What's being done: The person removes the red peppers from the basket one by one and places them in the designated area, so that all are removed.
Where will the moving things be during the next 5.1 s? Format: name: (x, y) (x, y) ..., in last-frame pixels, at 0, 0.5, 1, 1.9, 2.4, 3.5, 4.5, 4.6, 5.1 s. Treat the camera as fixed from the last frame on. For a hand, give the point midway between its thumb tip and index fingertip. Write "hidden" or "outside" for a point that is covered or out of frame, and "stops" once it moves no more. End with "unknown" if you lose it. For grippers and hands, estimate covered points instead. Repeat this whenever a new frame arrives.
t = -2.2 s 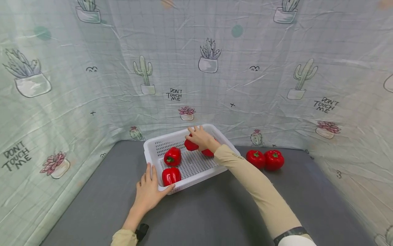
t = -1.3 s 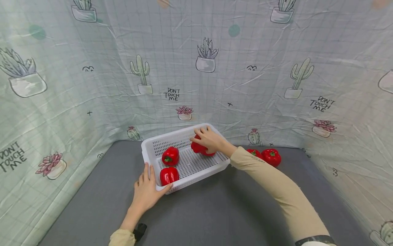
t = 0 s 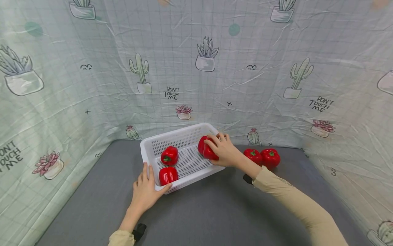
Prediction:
red bell pepper: (211, 150) (217, 154) (229, 163) (247, 176) (255, 175) stops
right hand: (206, 152) (211, 156) (223, 164) (243, 176) (251, 173) (252, 171) (252, 175) stops

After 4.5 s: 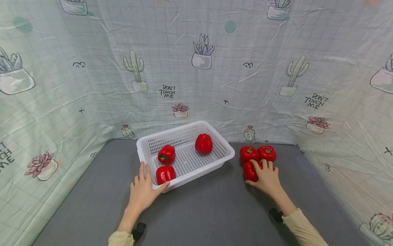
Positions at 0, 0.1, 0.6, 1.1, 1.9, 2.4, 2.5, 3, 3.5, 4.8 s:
right hand: (249, 172) (249, 172) (249, 172) (248, 172) (232, 158) (214, 149) (211, 149) (203, 142) (202, 139) (203, 150)

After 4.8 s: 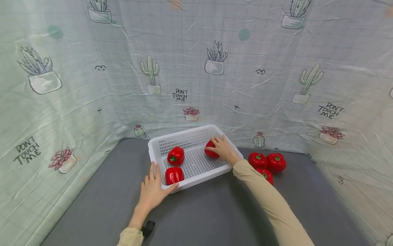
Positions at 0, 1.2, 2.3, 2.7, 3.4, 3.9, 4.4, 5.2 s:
red bell pepper: (213, 148) (215, 150) (220, 147) (223, 148) (227, 151) (235, 153) (241, 158) (256, 170)
right hand: (211, 153) (212, 153) (216, 149) (221, 149) (225, 153) (231, 156) (238, 160) (255, 172)

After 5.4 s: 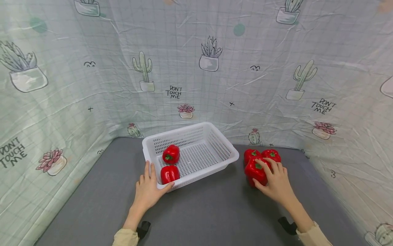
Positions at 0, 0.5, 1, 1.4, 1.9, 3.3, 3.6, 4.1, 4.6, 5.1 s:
red bell pepper: (257, 169) (271, 170) (280, 168) (283, 169) (283, 173) (280, 177) stops
right hand: (256, 172) (269, 170) (280, 170) (283, 171) (283, 174) (277, 179) (275, 177) (274, 177) (276, 175) (263, 168)

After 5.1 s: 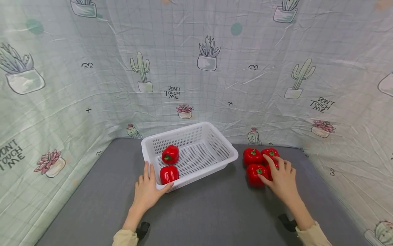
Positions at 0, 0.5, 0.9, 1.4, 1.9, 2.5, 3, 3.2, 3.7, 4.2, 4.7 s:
right hand: (262, 167) (247, 161) (225, 154) (202, 145) (188, 133) (177, 139) (172, 148) (169, 151) (168, 156) (169, 158) (169, 159)

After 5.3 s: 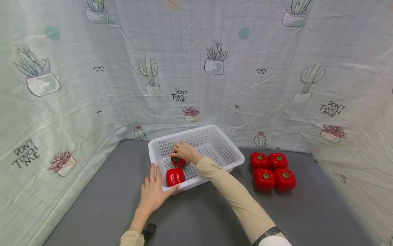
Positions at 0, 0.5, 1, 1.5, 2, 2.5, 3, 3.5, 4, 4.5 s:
red bell pepper: (179, 159) (180, 155) (182, 151) (185, 153) (192, 154) (199, 159) (206, 164) (214, 171) (226, 181) (240, 192)
right hand: (176, 161) (178, 158) (180, 153) (183, 156) (189, 157) (196, 162) (202, 167) (209, 174) (222, 183) (235, 193)

